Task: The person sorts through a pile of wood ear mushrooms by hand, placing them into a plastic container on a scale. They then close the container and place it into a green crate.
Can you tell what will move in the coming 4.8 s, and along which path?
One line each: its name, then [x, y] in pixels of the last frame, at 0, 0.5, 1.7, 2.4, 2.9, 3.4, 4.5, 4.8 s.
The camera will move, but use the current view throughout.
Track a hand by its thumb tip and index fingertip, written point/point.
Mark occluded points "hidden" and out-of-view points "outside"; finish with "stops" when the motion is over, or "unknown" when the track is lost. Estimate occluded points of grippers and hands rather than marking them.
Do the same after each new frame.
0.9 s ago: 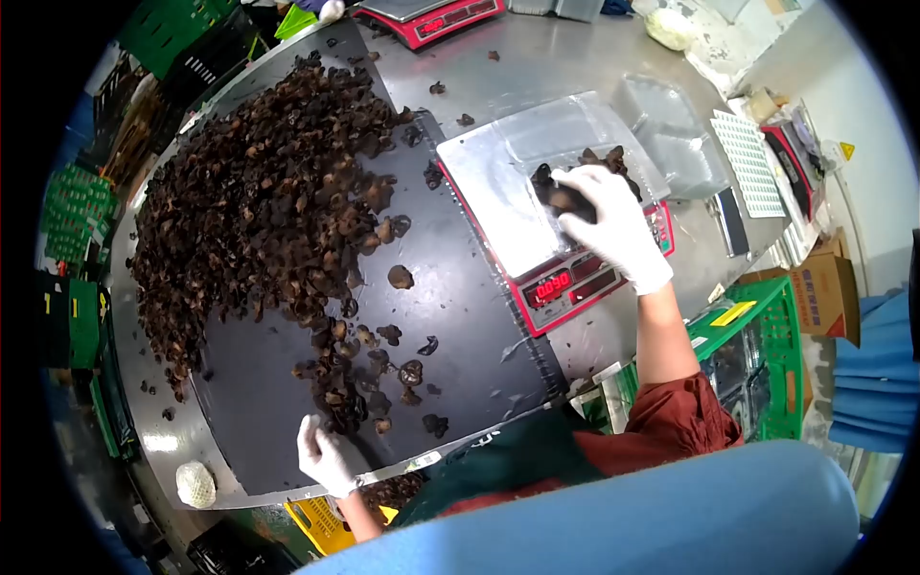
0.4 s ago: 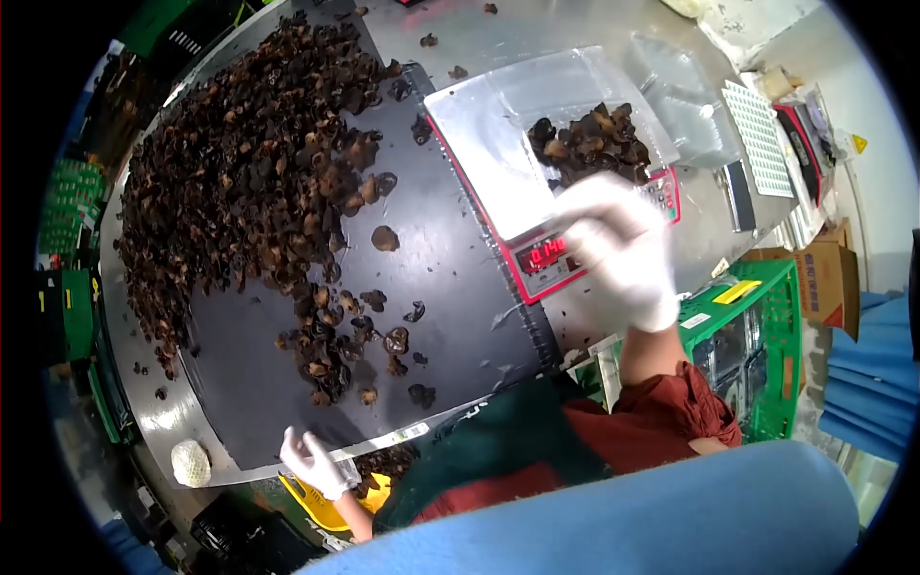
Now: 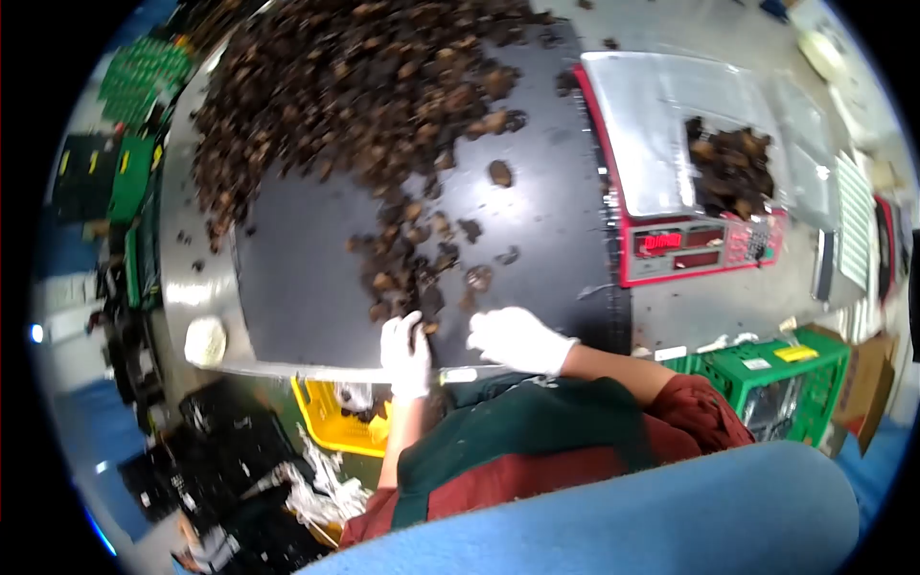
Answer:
clear plastic clamshell container: [722, 151] [722, 151] [722, 151] [722, 151] [722, 151] [722, 151] [744, 148] [739, 137]
bunch of wood ear mushrooms: [402, 299] [393, 315] [392, 279] [339, 315] [347, 280] [473, 223] hidden hidden
small handful of wood ear mushrooms: [477, 279] hidden [500, 250] [429, 271] [434, 278] [522, 233] hidden hidden
left hand: [417, 328]/[415, 317] [385, 318]/[397, 310] [416, 267]/[412, 252] [354, 293]/[357, 293] [371, 265]/[371, 263] [467, 211]/[477, 207] [706, 143]/[673, 91] [694, 165]/[687, 101]
right hand: [486, 356]/[474, 341] [476, 287]/[463, 277] [473, 220]/[469, 233] [413, 275]/[412, 265] [426, 283]/[418, 271] [503, 231]/[497, 216] [806, 160]/[794, 146] [778, 150]/[777, 135]

